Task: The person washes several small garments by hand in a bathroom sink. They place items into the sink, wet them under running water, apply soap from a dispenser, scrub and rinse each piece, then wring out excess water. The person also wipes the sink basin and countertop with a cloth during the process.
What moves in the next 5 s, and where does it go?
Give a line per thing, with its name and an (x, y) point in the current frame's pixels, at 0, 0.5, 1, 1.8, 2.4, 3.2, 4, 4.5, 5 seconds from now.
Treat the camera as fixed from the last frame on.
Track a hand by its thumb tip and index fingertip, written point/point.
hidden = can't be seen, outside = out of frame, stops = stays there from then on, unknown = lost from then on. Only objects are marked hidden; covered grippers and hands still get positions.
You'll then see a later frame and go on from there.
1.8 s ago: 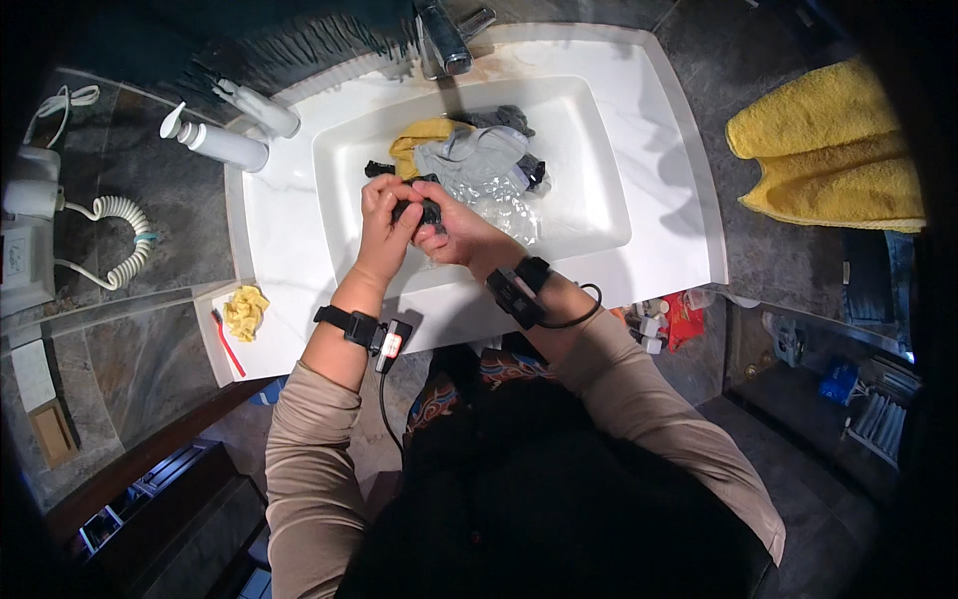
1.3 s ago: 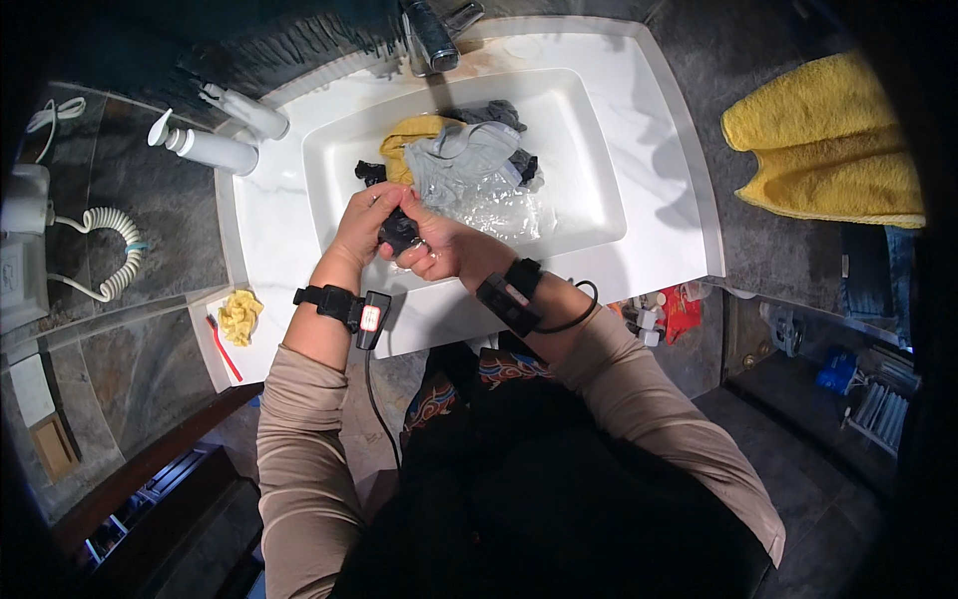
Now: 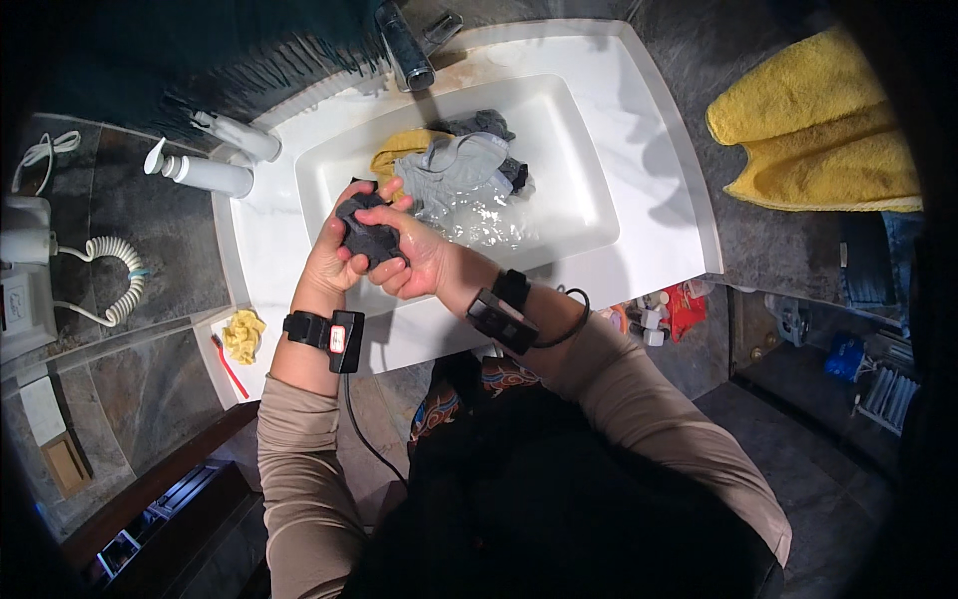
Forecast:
dark gray underwear: (368, 232) (360, 259) (376, 266) (343, 231) (355, 259) (370, 248) (364, 267) (373, 257) (372, 249)
left hand: (329, 219)/(372, 188) (371, 233)/(376, 214) (387, 230)/(393, 225) (296, 227)/(363, 180) (373, 245)/(370, 231) (345, 210)/(356, 203) (383, 246)/(387, 214) (372, 225)/(377, 216) (356, 216)/(354, 208)
right hand: (363, 208)/(353, 246) (345, 293)/(354, 295) (356, 295)/(370, 283) (342, 249)/(345, 271) (353, 309)/(372, 302) (369, 262)/(380, 249) (362, 319)/(378, 314) (359, 295)/(368, 271) (365, 269)/(380, 255)

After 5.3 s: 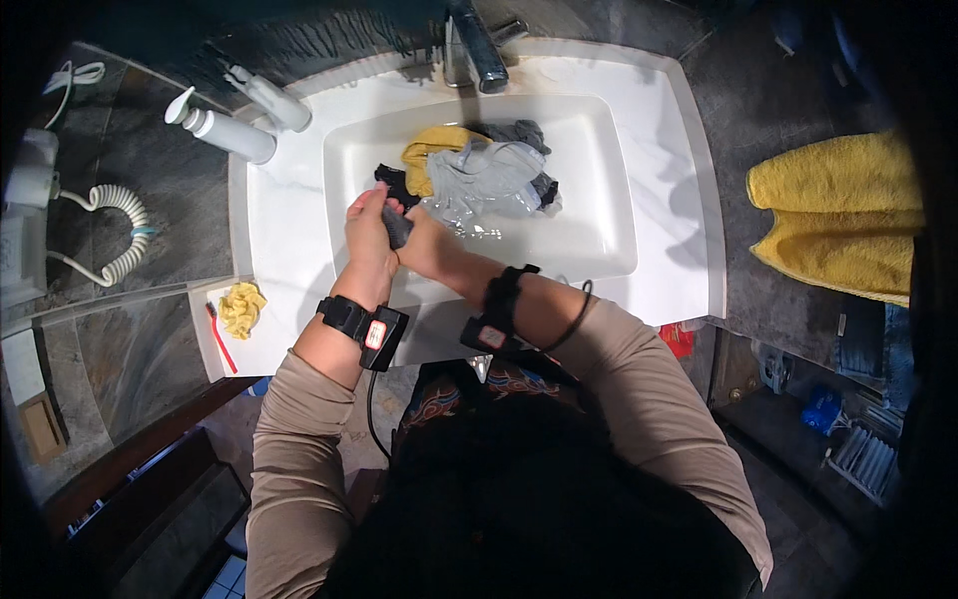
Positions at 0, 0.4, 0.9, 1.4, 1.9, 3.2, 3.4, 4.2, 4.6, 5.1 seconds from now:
dark gray underwear: (395, 226) (438, 224) (499, 199) (534, 190) (576, 140) (484, 212) (478, 196) (497, 186) (495, 192) (529, 206)
left hand: (380, 187)/(381, 191) (423, 219)/(433, 191) (481, 212)/(506, 171) (423, 86)/(467, 110) (383, 58)/(430, 68) (447, 172)/(467, 110) (431, 204)/(435, 115) (452, 189)/(449, 166) (459, 196)/(460, 181) (492, 214)/(480, 156)
right hand: (386, 252)/(408, 225) (451, 200)/(435, 208) (549, 162)/(531, 133) (608, 224)/(586, 215) (706, 125)/(675, 118) (560, 266)/(516, 265) (549, 268)/(522, 251) (568, 171)/(555, 165) (553, 162)/(554, 149) (529, 226)/(518, 159)

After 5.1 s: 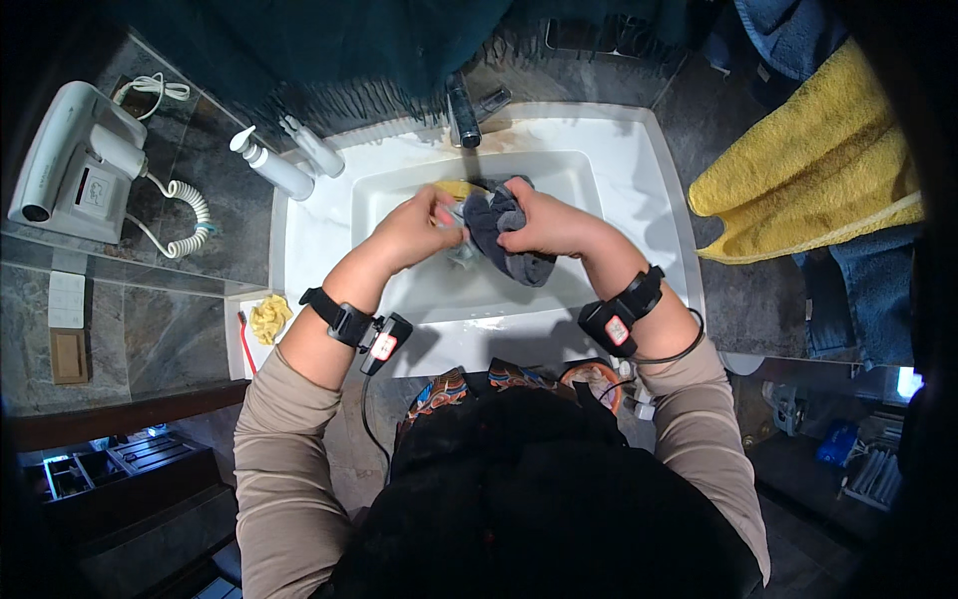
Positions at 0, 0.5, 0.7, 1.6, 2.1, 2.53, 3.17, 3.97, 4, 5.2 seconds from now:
dark gray underwear: (501, 234) (474, 226) (464, 234) (466, 199) (463, 211) (532, 223) (632, 150) (620, 149) (619, 147) (616, 162)
light gray garment: (504, 204) (504, 204) (504, 204) (504, 204) (504, 204) (504, 204) (504, 204) (504, 204) (504, 204) (437, 214)
left hand: (470, 237)/(466, 196) (468, 210)/(475, 191) (468, 202)/(468, 177) (480, 261)/(452, 198) (414, 202)/(424, 179) (495, 210)/(496, 181) (407, 270)/(412, 263) (408, 290)/(413, 285) (409, 290)/(413, 286) (432, 228)/(448, 234)
right hand: (499, 246)/(496, 199) (496, 215)/(502, 190) (483, 209)/(485, 194) (466, 150)/(464, 161) (508, 191)/(496, 174) (558, 214)/(522, 214) (644, 163)/(634, 167) (606, 167)/(617, 149) (604, 161)/(618, 142) (442, 190)/(435, 197)

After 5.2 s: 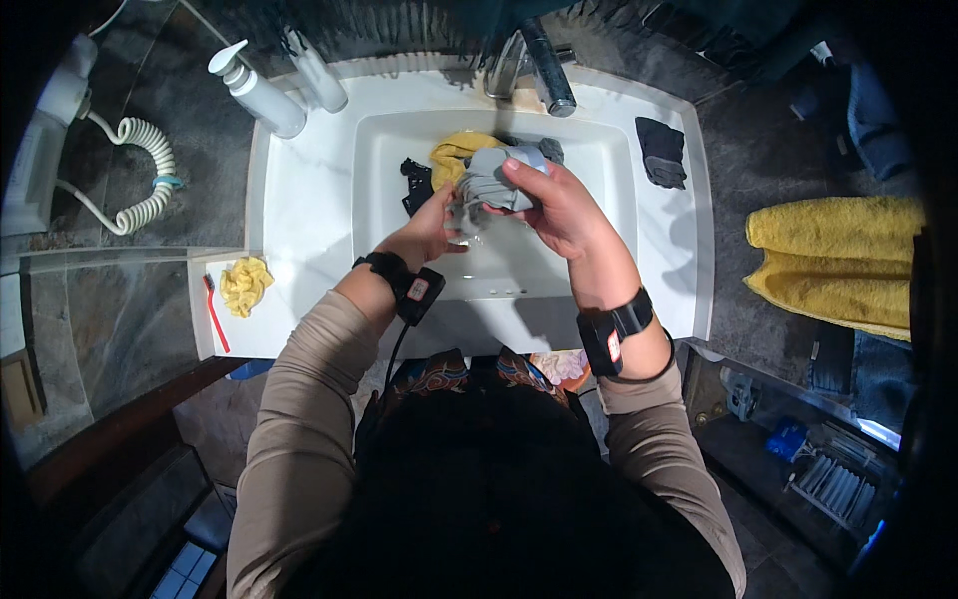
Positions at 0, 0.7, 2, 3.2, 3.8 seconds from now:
light gray garment: (491, 183) (481, 231) (471, 225) (478, 237) (458, 244)
left hand: (452, 186)/(464, 193) (459, 218)/(464, 231) (479, 234)/(472, 215) (492, 238)/(478, 219) (462, 258)/(438, 224)
right hand: (511, 159)/(492, 162) (511, 220)/(490, 214) (476, 214)/(451, 221) (491, 204)/(459, 209) (470, 232)/(482, 231)

